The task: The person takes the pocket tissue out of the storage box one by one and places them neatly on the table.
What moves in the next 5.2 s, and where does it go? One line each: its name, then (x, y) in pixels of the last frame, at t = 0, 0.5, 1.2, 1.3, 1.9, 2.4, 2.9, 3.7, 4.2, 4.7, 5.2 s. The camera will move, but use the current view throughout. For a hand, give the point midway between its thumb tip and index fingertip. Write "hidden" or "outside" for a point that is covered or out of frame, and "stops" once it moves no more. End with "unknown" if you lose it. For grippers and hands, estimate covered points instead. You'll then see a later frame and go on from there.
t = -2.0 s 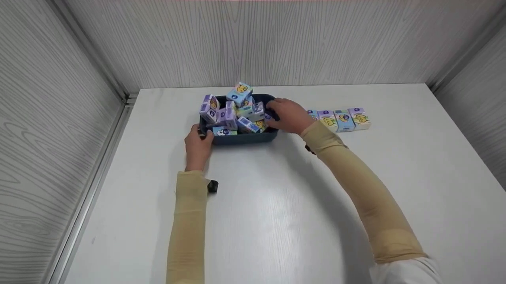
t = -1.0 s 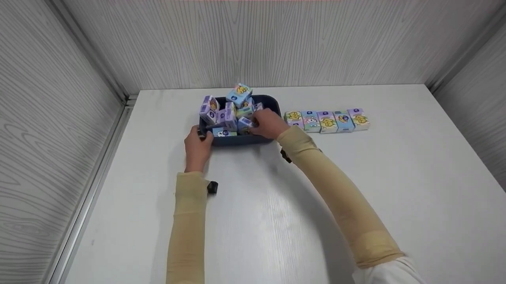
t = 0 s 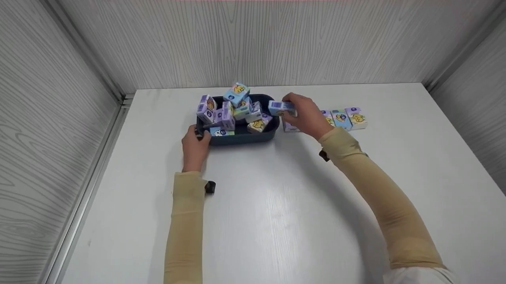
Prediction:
blue pocket tissue pack: (281, 108) (297, 126) (301, 157) (301, 160) (297, 147) (292, 142) (291, 140) stops
right hand: (279, 105) (295, 126) (300, 159) (301, 161) (295, 150) (291, 144) (290, 142) (287, 141) (253, 120) (228, 115) (219, 116)

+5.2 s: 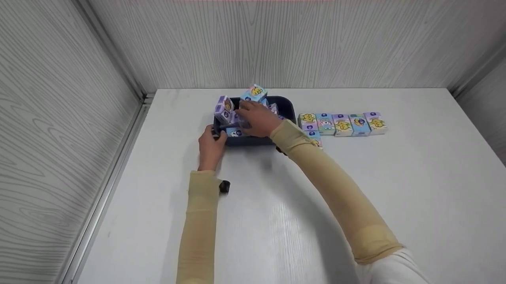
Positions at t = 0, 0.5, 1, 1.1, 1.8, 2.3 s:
purple pocket tissue pack with cartoon girl: (244, 123) (249, 124) (255, 127) (254, 127) (255, 124) (267, 116)
right hand: (236, 117) (244, 119) (250, 114) (250, 114) (251, 113) (260, 110)

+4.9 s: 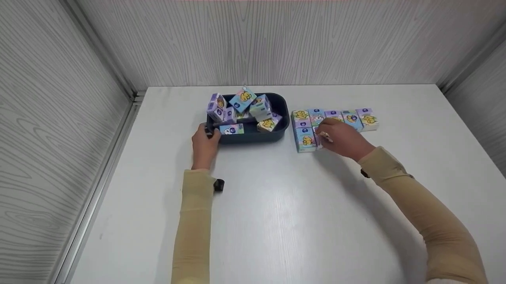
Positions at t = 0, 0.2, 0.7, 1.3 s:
right hand: (314, 135) (307, 130) (293, 114) (269, 104)

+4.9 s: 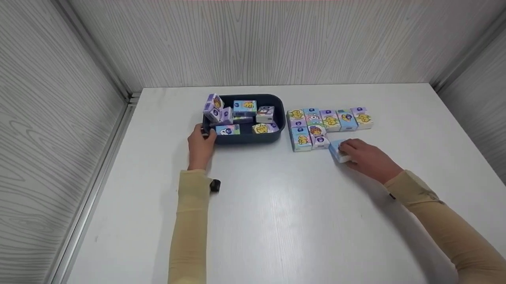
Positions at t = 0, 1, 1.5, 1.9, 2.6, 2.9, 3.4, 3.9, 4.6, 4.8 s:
blue and green pocket tissue pack: (340, 151) (335, 139) stops
right hand: (339, 154) (333, 141) (332, 141) (331, 140) (292, 111) (272, 110) (260, 116) (260, 120) (264, 111) (273, 110)

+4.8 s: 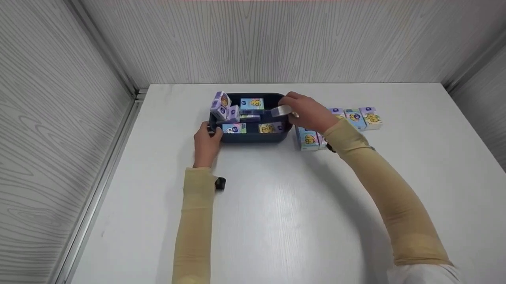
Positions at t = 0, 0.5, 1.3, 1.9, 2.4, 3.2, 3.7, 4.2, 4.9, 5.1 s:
purple pocket tissue pack with white cartoon: (281, 110) (326, 112) (374, 153) (367, 148) (363, 139) stops
right hand: (281, 109) (325, 112) (373, 156) (366, 150) (360, 143) (358, 141) (356, 138) (306, 113) (265, 124) (266, 125)

